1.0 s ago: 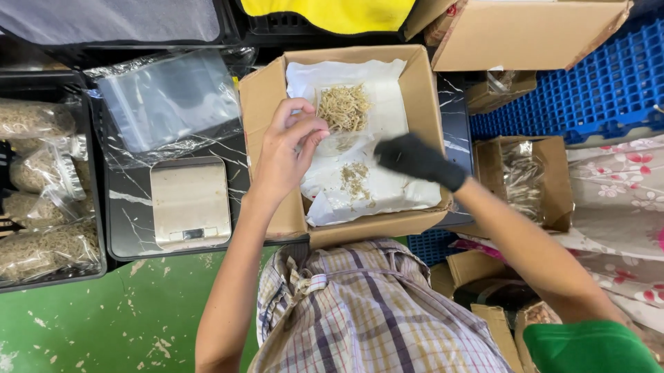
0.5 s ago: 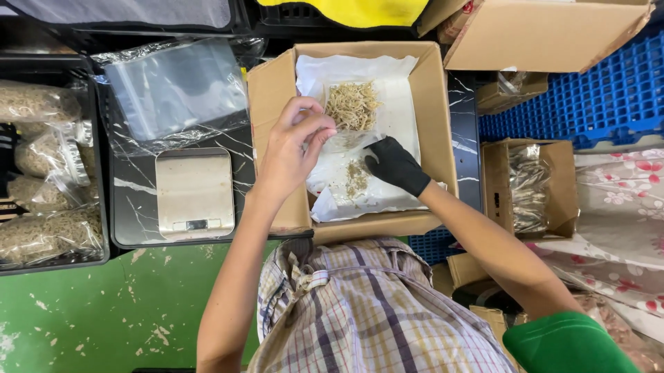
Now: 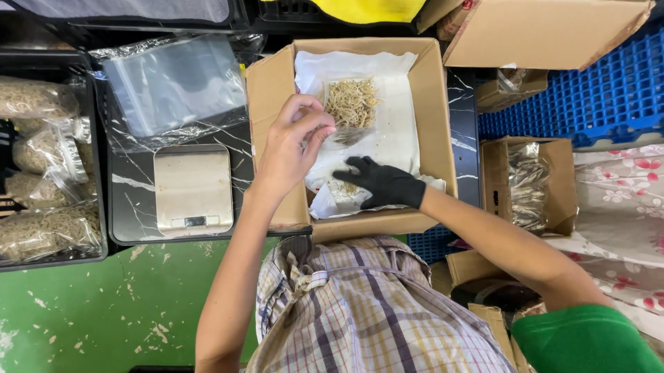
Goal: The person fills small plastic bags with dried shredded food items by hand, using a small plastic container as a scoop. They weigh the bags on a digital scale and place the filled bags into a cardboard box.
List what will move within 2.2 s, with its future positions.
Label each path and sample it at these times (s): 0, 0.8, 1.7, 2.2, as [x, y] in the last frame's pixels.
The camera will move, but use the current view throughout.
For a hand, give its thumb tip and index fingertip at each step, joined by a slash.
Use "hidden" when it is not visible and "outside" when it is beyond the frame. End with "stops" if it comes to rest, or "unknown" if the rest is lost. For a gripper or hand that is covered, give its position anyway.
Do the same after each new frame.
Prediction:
clear plastic bag of dried shredded food: [350, 108] [349, 108] [358, 106] [347, 138]
right hand: [360, 203]/[336, 176] [357, 187]/[339, 186] [400, 112]/[393, 96] [333, 123]/[351, 122]

